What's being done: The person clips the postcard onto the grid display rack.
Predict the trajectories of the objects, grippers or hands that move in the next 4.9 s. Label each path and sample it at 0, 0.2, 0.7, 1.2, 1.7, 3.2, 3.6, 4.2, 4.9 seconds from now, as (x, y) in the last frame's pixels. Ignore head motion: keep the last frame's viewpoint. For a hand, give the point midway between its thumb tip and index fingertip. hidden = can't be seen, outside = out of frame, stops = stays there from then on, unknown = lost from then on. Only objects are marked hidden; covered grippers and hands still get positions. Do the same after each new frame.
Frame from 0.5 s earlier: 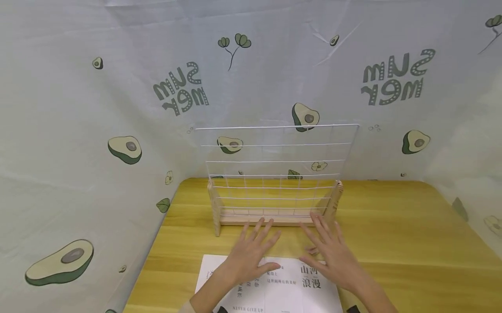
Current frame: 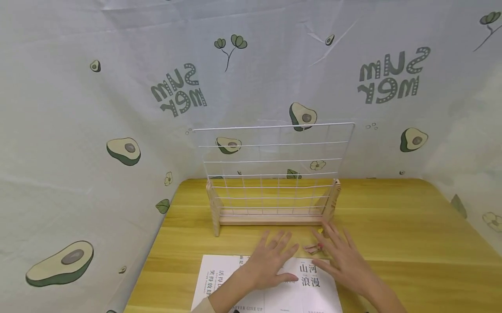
white postcard with large 山河浪漫 title: (319, 290) (319, 290) (319, 290) (319, 290) (319, 290) (311, 279) (291, 256) (252, 212) (234, 167)
wooden clip with magenta heart: hidden hidden (317, 246) (317, 246) (316, 244) (321, 243) (317, 244) (309, 245) (306, 243)
left hand: (309, 263) (315, 270) (318, 278) (315, 280) (315, 278) (301, 251) (281, 232) (243, 194) (226, 150)
right hand: (322, 247) (327, 249) (335, 250) (336, 249) (331, 249) (332, 245) (329, 246) (322, 247) (316, 246)

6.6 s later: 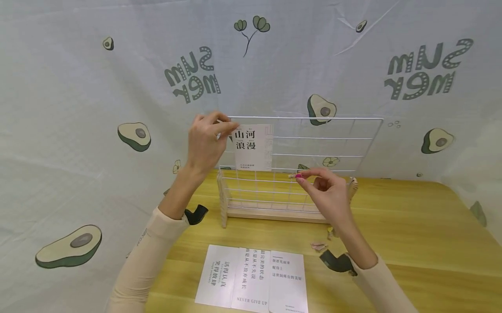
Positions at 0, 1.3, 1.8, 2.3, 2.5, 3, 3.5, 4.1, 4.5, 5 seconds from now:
wooden clip with magenta heart: (296, 176) (281, 135) stops
left hand: (246, 125) (248, 119) (248, 119) (248, 120) (246, 122) (251, 151) (270, 194) (290, 254) (290, 262) (290, 266)
right hand: (309, 179) (295, 137) (295, 136) (297, 136) (302, 141) (324, 167) (331, 201) (323, 242) (324, 247) (325, 251)

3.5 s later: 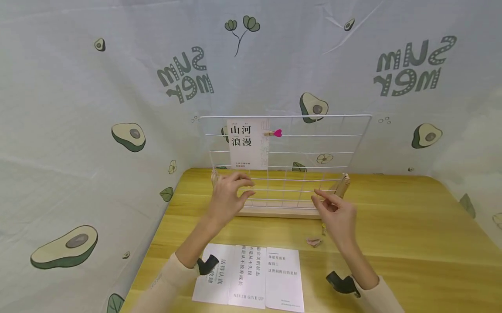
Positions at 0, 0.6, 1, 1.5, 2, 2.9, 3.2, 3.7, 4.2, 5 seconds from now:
white portrait postcard with three lines of small text: (284, 278) (284, 278) (284, 278) (284, 278) (285, 278) (284, 271) (284, 270) (283, 268) (283, 268) (288, 232)
left hand: (264, 191) (284, 250) (285, 258) (285, 262) (285, 261) (284, 251) (282, 248) (281, 246) (283, 240) (286, 209)
right hand: (323, 196) (317, 238) (318, 243) (320, 246) (319, 247) (319, 238) stops

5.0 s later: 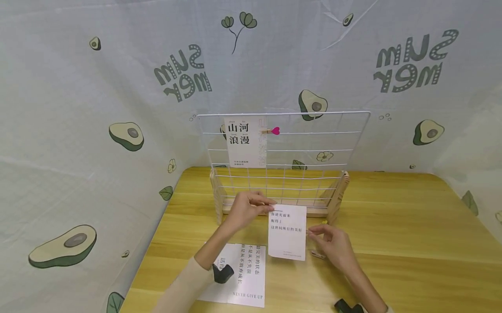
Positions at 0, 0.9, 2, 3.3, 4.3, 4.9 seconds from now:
white portrait postcard with three lines of small text: (287, 231) (308, 170) (313, 142) (315, 138) stops
wooden clip with pale pink heart: (310, 232) (306, 227) (308, 227) (351, 136) (341, 131) (341, 129)
left hand: (285, 208) (303, 147) (311, 119) (311, 116) stops
right hand: (319, 235) (317, 230) (321, 231) (370, 139) (358, 132) (359, 131)

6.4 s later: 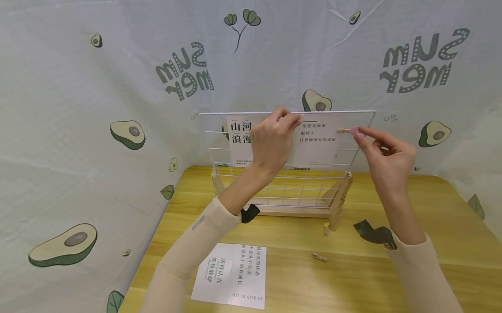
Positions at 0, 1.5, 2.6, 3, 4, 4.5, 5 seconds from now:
white NEVER GIVE UP postcard: (249, 276) (249, 276) (249, 276) (248, 276) (251, 262) (261, 244) (262, 224)
small wooden clothespin with pinkish decoration: (320, 257) (320, 257) (320, 257) (319, 257) (313, 251) (311, 249) (313, 245)
left hand: (311, 118) (255, 234) (251, 262) (251, 261) (250, 241) (248, 230) (244, 221)
right hand: (369, 133) (338, 230) (323, 260) (323, 260) (323, 253) (322, 250) (325, 245)

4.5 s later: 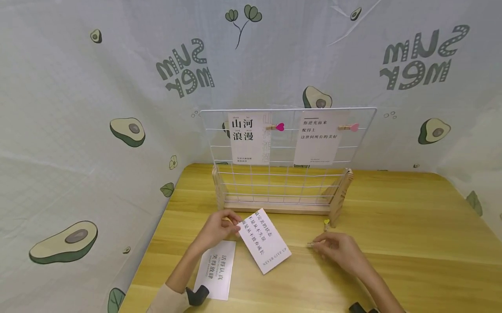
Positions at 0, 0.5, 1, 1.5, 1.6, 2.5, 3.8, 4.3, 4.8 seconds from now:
white NEVER GIVE UP postcard: (264, 241) (264, 221) (259, 199) (254, 189) stops
small wooden clothespin with pinkish decoration: (313, 245) (315, 242) (313, 241) (314, 241) (314, 241) (296, 205) (272, 173) stops
left hand: (249, 228) (245, 218) (241, 208) (238, 201) (238, 201) (239, 199) (239, 198) (240, 197) (243, 196)
right hand: (323, 246) (325, 242) (325, 244) (326, 243) (325, 243) (309, 208) (280, 174) stops

